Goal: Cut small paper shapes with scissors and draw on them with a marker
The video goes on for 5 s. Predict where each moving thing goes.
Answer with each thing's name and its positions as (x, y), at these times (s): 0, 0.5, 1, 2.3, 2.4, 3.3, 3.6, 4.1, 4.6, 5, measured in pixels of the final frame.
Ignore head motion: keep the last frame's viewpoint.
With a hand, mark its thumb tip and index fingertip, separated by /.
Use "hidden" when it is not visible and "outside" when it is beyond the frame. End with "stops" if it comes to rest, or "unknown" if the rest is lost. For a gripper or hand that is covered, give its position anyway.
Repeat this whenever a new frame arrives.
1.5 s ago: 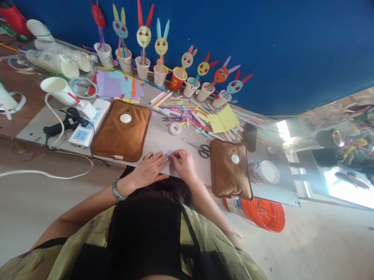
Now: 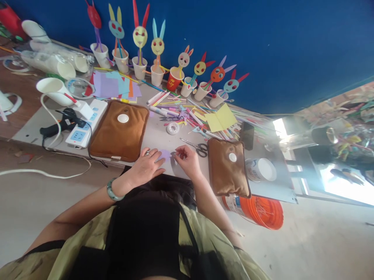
small purple paper piece: (165, 155) (165, 156) (164, 158) (155, 129) (154, 130) hidden hidden hidden hidden hidden
small light blue paper cutout: hidden hidden (171, 155) hidden hidden (168, 134) (167, 136) (170, 138) (170, 136) (166, 135)
left hand: (164, 168)/(165, 161) (164, 159)/(165, 163) (169, 156)/(170, 155) (159, 142)/(160, 142) (157, 146)/(160, 145) (163, 140)/(164, 138) (164, 143)/(166, 136) (167, 144)/(167, 137) (165, 143)/(167, 138) (164, 140)/(166, 137)
right hand: (176, 156)/(175, 152) (175, 157)/(176, 158) (173, 157)/(172, 157) (169, 143)/(172, 142) (168, 151)/(171, 150) (172, 135)/(172, 134) (172, 137)/(169, 137) (174, 140)/(171, 135) (172, 134)/(171, 134) (168, 135)/(168, 136)

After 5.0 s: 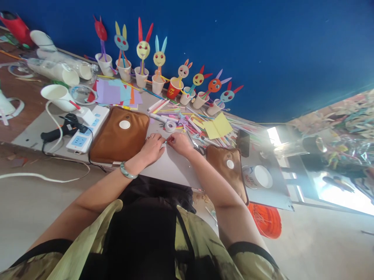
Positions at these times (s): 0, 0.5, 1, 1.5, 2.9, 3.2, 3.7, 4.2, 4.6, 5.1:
left hand: (164, 146)/(165, 143) (162, 143)/(164, 141) (160, 143)/(163, 134) (160, 142)/(163, 138) (162, 150)/(167, 148) (165, 156)/(167, 149) (168, 159)/(168, 148) (170, 159)/(171, 147) (172, 163)/(171, 147) (172, 165)/(170, 148)
right hand: (168, 141)/(167, 142) (169, 141)/(167, 143) (164, 140)/(162, 139) (163, 139)/(164, 142) (168, 144)/(169, 147) (169, 149)/(167, 148) (170, 148)/(171, 142) (169, 157)/(172, 144) (168, 157)/(172, 145) (171, 155)/(175, 148)

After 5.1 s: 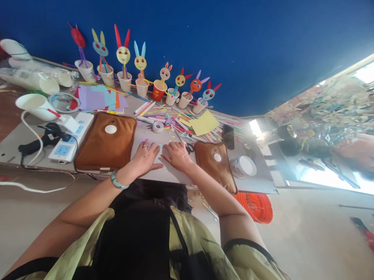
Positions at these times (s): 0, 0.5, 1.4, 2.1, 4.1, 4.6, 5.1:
white and lilac marker: (146, 120) (146, 120) (146, 120) (146, 120) (149, 117) (168, 135) (170, 140)
right hand: (161, 155)/(165, 148) (184, 139)/(182, 136) (143, 114)/(144, 114) (152, 109)/(154, 118) (158, 121)/(151, 115) (165, 138)/(165, 134) (167, 140)/(168, 140)

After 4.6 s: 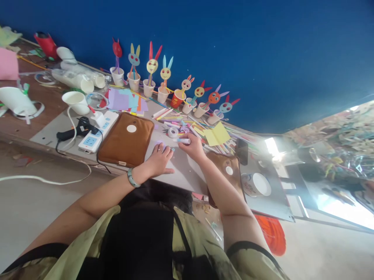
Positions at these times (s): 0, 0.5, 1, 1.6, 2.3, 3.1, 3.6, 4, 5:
white and lilac marker: (183, 141) (184, 146) (182, 147) (182, 148) (181, 149) (182, 148) (179, 148) (179, 149) (185, 148)
right hand: (180, 143)/(180, 140) (181, 146)/(181, 146) (178, 148)/(179, 147) (178, 148)/(179, 148) (177, 150)/(178, 149) (178, 148)/(179, 147) (175, 149)/(177, 148) (174, 151)/(176, 148) (181, 148)/(181, 148)

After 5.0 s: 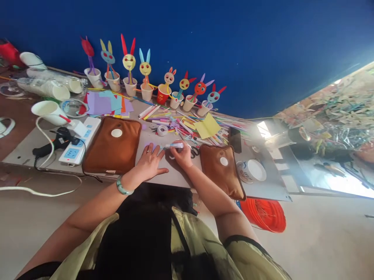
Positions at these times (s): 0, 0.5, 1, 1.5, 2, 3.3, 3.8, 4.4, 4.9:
white and lilac marker: (176, 145) (174, 144) (174, 145) (174, 149) (173, 147) (171, 144) (169, 145) (168, 146) (171, 143)
right hand: (172, 146)/(172, 145) (169, 145)/(171, 144) (169, 146)/(170, 145) (168, 148)/(170, 148) (169, 147)/(170, 146) (168, 145)/(169, 143) (167, 147)/(167, 145) (164, 148)/(165, 146) (168, 144)/(168, 142)

